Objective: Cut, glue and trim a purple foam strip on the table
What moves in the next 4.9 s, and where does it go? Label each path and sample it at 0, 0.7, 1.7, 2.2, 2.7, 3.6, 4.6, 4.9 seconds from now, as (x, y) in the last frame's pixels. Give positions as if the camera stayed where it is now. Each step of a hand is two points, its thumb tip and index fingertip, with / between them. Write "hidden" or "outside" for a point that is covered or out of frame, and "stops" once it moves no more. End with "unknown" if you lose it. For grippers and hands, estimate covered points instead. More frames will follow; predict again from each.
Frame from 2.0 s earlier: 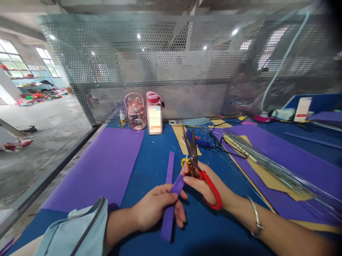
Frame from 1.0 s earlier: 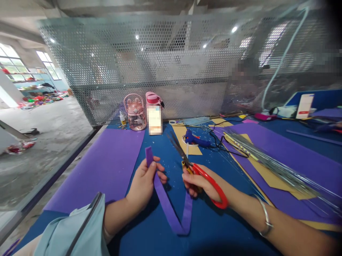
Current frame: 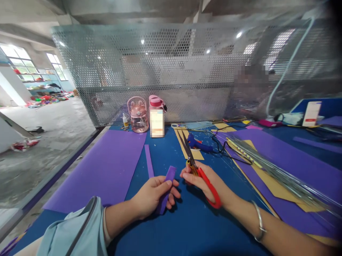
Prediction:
purple foam strip: (162, 205) (165, 205) (156, 197) (159, 191) (139, 170) (125, 180) (125, 182) (126, 185)
red and yellow scissors: (192, 163) (196, 166) (205, 153) (201, 158) (212, 153) (184, 161) (189, 164) (191, 160)
left hand: (175, 179)/(177, 185) (179, 187)/(179, 205) (149, 238)/(151, 208) (163, 195)/(163, 169) (115, 178)/(125, 171) (169, 166)/(169, 182) (166, 165)/(168, 180) (172, 169)/(174, 181)
right hand: (182, 172)/(188, 175) (185, 182)/(187, 178) (196, 164)/(200, 162) (191, 170)/(193, 168) (196, 163)/(200, 161) (177, 173)/(179, 171) (175, 171)/(177, 170) (177, 170)/(180, 169)

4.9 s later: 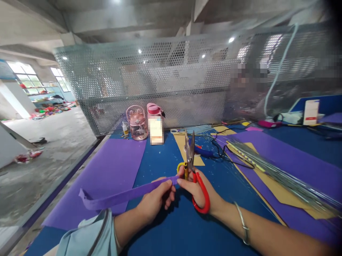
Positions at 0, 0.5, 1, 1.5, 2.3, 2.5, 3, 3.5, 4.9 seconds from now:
purple foam strip: (126, 196) (119, 207) (112, 197) (113, 196) (125, 192) (124, 198) (137, 168) (106, 178) (118, 190)
red and yellow scissors: (191, 167) (182, 169) (172, 177) (177, 175) (189, 171) (188, 171) (189, 167) (190, 163) (185, 168)
left hand: (172, 178)/(174, 190) (161, 171)/(166, 181) (150, 156)/(158, 168) (157, 165)/(163, 176) (167, 181)/(171, 194) (169, 182)/(173, 196) (124, 151)/(121, 144) (125, 167)/(128, 168) (164, 171)/(169, 181)
right hand: (177, 178)/(180, 177) (173, 175)/(179, 185) (174, 181)/(175, 194) (172, 184)/(171, 188) (176, 184)/(178, 180) (175, 184)/(177, 181) (181, 180)/(182, 176) (181, 175)/(182, 172) (173, 177)/(177, 181)

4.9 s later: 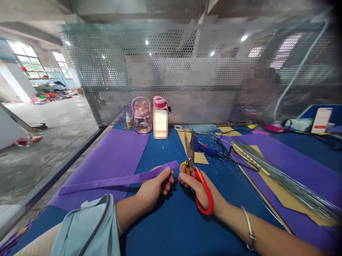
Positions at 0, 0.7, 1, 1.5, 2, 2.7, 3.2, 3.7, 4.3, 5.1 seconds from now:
purple foam strip: (122, 181) (119, 183) (117, 182) (115, 176) (118, 176) (121, 176) stops
red and yellow scissors: (191, 165) (184, 166) (187, 170) (179, 177) (178, 182) (180, 180) stops
left hand: (170, 166)/(173, 176) (163, 161)/(169, 169) (161, 156)/(168, 165) (163, 153)/(169, 164) (169, 157)/(172, 176) (171, 156)/(173, 173) stops
right hand: (179, 172)/(182, 177) (178, 173)/(186, 184) (185, 170)/(187, 191) (178, 185)/(182, 201) (179, 197)/(171, 203) (181, 189)/(174, 199) (176, 190)/(174, 200) (169, 190)/(172, 194) (167, 189)/(170, 193) (168, 189)/(176, 194)

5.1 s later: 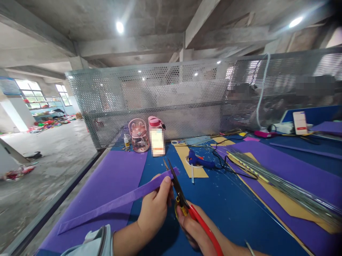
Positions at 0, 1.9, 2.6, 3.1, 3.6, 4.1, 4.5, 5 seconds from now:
purple foam strip: (122, 201) (122, 205) (122, 206) stops
left hand: (168, 176)/(171, 191) (167, 177)/(170, 198) (169, 178)/(173, 194) (168, 178)/(174, 193) (168, 179)/(174, 190) (168, 178)/(175, 190) (168, 178)/(174, 193) (168, 178)/(172, 195)
right hand: (170, 211)/(178, 216) (190, 233)/(164, 201) (189, 230)/(166, 196) (182, 213)/(170, 216) unknown

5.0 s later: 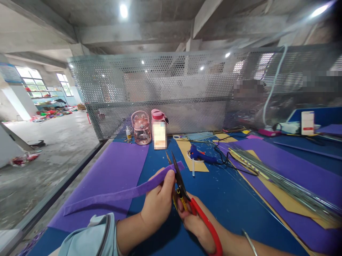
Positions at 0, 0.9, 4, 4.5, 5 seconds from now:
right hand: (182, 220)/(182, 211) (189, 208)/(171, 208) (186, 203)/(177, 211) stops

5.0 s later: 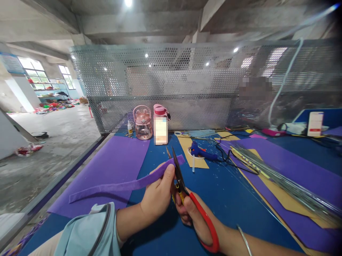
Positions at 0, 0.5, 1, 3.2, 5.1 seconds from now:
purple foam strip: (128, 186) (143, 172) (137, 174) (143, 168) hidden
red and yellow scissors: (181, 186) (194, 174) (186, 174) (185, 172) (187, 177)
left hand: (171, 164)/(175, 186) (189, 191)/(184, 197) (174, 181)/(175, 178) unknown
right hand: (185, 196)/(177, 204) (196, 180)/(188, 193) (194, 180)/(186, 195) (193, 180)/(185, 195) (196, 182)/(185, 194)

